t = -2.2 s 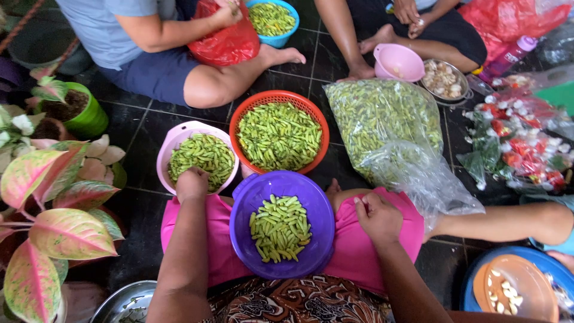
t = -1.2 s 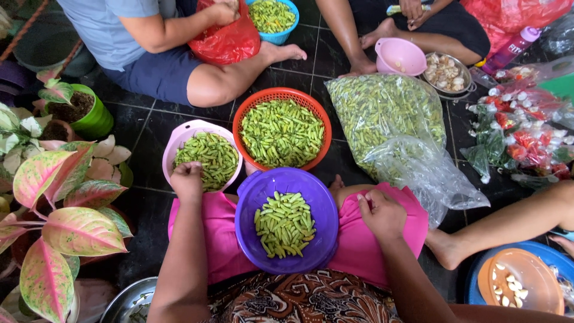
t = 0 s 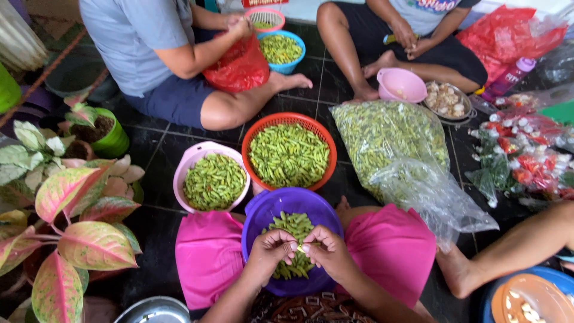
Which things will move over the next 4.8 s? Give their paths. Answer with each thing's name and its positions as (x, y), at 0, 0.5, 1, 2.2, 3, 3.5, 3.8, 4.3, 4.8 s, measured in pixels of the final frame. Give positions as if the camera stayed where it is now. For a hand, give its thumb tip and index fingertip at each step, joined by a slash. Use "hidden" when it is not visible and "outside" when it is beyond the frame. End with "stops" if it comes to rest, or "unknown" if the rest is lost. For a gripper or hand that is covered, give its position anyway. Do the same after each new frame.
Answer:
small bunch of green chilies: hidden hidden hidden hidden hidden hidden hidden (221, 176) (284, 235)
right hand: (307, 249)/(307, 245) (311, 250)/(311, 249) (302, 238)/(301, 244) (395, 221)/(398, 217) (388, 224)/(390, 222) (377, 226)/(381, 228) (377, 224)/(385, 239) (373, 223)/(378, 227) (285, 237)/(286, 230)

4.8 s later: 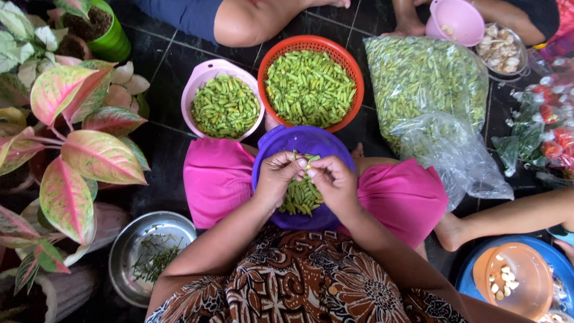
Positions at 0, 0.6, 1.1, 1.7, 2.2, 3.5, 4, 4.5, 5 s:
small bunch of green chilies: hidden hidden hidden hidden hidden hidden (286, 123) (310, 163) (306, 175)
left hand: (305, 161)/(304, 161) (289, 157)/(297, 165) (302, 173)/(304, 174) (242, 182)/(244, 182) (162, 241)/(158, 244) (229, 96)/(224, 95) (276, 125)/(279, 126) (308, 164)/(308, 166) (301, 180)/(302, 184)
right hand: (307, 171)/(309, 163) (311, 178)/(309, 172) (305, 185)/(310, 184) (315, 174)/(316, 162) (310, 168)/(305, 160) (350, 179)/(348, 174) (323, 167)/(326, 158) (317, 170)/(317, 164) (311, 168)/(305, 165)

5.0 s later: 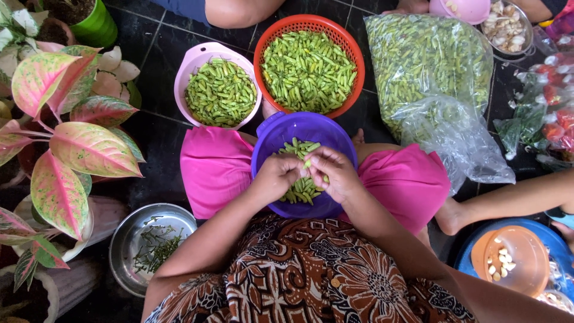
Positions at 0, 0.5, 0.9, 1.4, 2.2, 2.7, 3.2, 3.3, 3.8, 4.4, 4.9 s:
small bunch of green chilies: hidden hidden hidden hidden (211, 90) (244, 107) (301, 159) (300, 161) (304, 160) (297, 158) (312, 173)
left hand: (304, 171)/(305, 175) (162, 219)/(159, 225) (196, 144)/(192, 145) (232, 113)/(222, 102) (206, 96)/(207, 96) (236, 114)/(233, 112) (293, 161)/(293, 156) (295, 163)/(295, 157) (303, 166)/(304, 165) (295, 160)/(294, 158) (298, 161)/(298, 161)
right hand: (314, 158)/(308, 154) (335, 171)/(335, 157) (393, 173)/(394, 163) (392, 179)/(394, 171) (390, 177)/(391, 171) (346, 166)/(346, 153) (303, 162)/(302, 150) (306, 161)/(305, 155) (312, 158)/(313, 157) (305, 168)/(303, 170) (315, 172)/(310, 169)

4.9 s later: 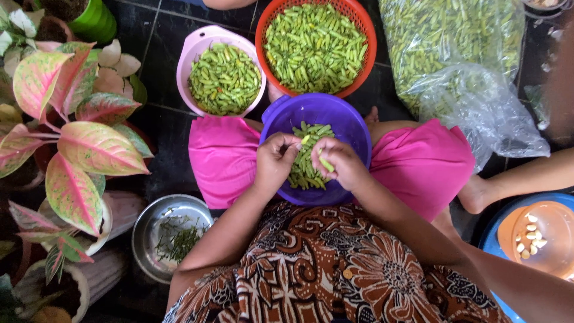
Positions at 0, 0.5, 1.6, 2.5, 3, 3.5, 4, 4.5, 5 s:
small bunch of green chilies: hidden hidden hidden hidden hidden hidden (252, 73) (307, 145) (298, 170)
left hand: (301, 144)/(302, 143) (310, 156)/(310, 157) (219, 123)/(217, 121) (245, 90)/(244, 87) (244, 87)/(242, 90) (243, 91)/(241, 92) (247, 81)/(248, 81) (310, 152)/(309, 140) (293, 163)/(291, 165)
right hand: (321, 153)/(315, 150) (320, 142)/(319, 147) (374, 154)/(375, 144) (365, 151)/(363, 146) (365, 150)/(363, 145) (364, 150)/(363, 146) (361, 149)/(357, 142) (309, 146)/(308, 143) (303, 168)/(304, 168)

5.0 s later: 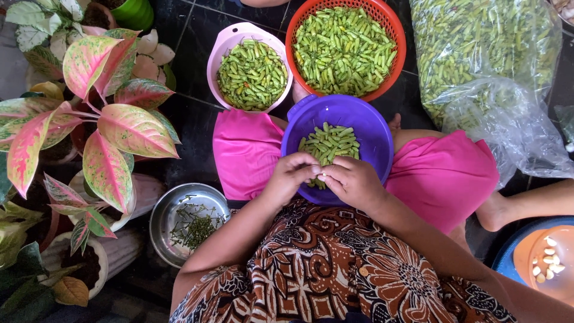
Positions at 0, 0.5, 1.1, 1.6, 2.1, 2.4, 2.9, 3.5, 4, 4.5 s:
small bunch of green chilies: hidden hidden hidden hidden hidden hidden (297, 109) (327, 157) (328, 162) (331, 154)
left hand: (316, 168)/(314, 169) (191, 204)/(195, 199) (248, 80)/(246, 66) (253, 75)/(247, 69) (228, 70)/(230, 66) (224, 72)/(224, 68) (283, 106)/(280, 98) (326, 159)/(327, 153) (320, 146)/(319, 146) (324, 154)/(321, 151)
right hand: (325, 173)/(327, 173) (402, 161)/(401, 149) (407, 168)/(408, 160) (402, 163)/(404, 157) (401, 164)/(402, 159) (400, 164)/(400, 159) (360, 147)/(359, 125) (331, 157)/(332, 152) (346, 151)/(341, 147) (339, 152)/(337, 156)

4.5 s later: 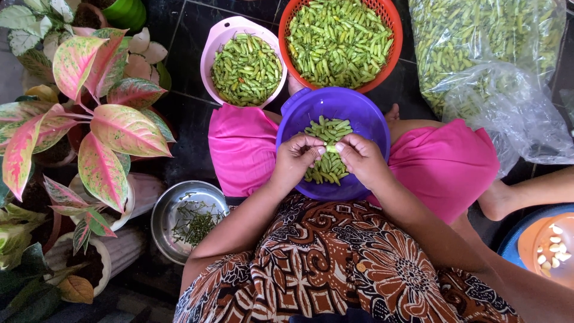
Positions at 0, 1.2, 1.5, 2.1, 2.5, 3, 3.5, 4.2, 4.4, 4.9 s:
small bunch of green chilies: hidden hidden hidden hidden (227, 68) (328, 128) (333, 137) hidden hidden hidden
left hand: (323, 148)/(320, 146) (214, 173)/(208, 174) (227, 82)/(224, 79) (229, 84)/(220, 85) (223, 68)/(225, 68) (319, 137)/(320, 132) (319, 147)/(319, 148) (208, 176)/(205, 178) (191, 210)/(190, 215) (251, 93)/(244, 75)
right hand: (339, 146)/(337, 150) (337, 163)/(326, 152) (395, 152)/(391, 145) (388, 150)/(385, 146) (390, 150)/(387, 147) (332, 144)/(333, 128) (340, 152)/(339, 140) (340, 155)/(336, 141) (352, 149)/(349, 135) (378, 150)/(377, 144)

